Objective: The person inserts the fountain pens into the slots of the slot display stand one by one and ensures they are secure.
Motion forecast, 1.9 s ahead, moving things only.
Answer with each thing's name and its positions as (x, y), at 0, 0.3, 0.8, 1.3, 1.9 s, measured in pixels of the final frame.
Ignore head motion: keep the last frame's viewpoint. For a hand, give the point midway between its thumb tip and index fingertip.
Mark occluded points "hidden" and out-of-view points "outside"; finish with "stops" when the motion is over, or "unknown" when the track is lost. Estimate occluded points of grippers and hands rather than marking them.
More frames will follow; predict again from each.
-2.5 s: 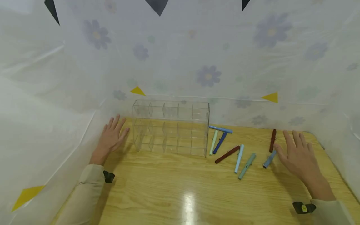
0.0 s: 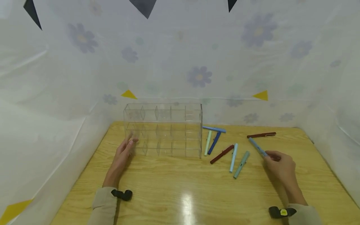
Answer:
gray-blue fountain pen: (260, 150) (261, 150) (257, 143) (250, 142) (247, 140)
right hand: (267, 155) (268, 151) (268, 147) (264, 142) (259, 130)

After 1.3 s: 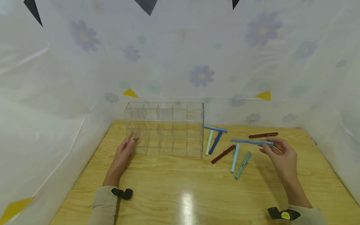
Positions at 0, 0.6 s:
right hand: (266, 143) (262, 131)

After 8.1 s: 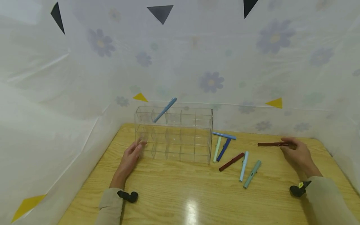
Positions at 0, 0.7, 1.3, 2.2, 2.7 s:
dark red fountain pen: (273, 144) (273, 141) (270, 132) (257, 123) (251, 113)
right hand: (282, 143) (282, 144) (282, 134) (274, 118) (266, 104)

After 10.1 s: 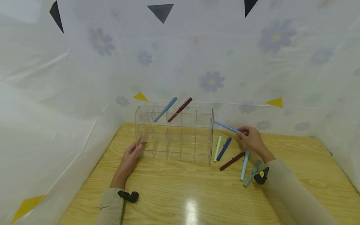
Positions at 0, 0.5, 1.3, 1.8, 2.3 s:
bright blue fountain pen: (228, 128) (234, 123) (240, 111) (232, 103) (218, 98)
right hand: (240, 132) (246, 124) (257, 108) (248, 94) (233, 90)

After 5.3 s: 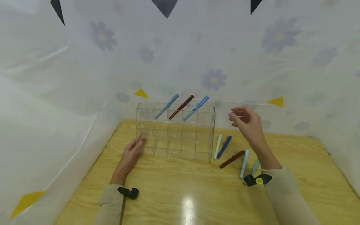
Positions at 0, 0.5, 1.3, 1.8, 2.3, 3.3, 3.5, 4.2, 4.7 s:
gray-green fountain pen: (253, 170) (253, 170) (253, 170) (260, 172) (273, 176) (277, 173) (274, 171) (265, 160) (242, 144)
right hand: (232, 113) (248, 133) (264, 154) (257, 159) (259, 162) (262, 151) (262, 150) (253, 138) (239, 128)

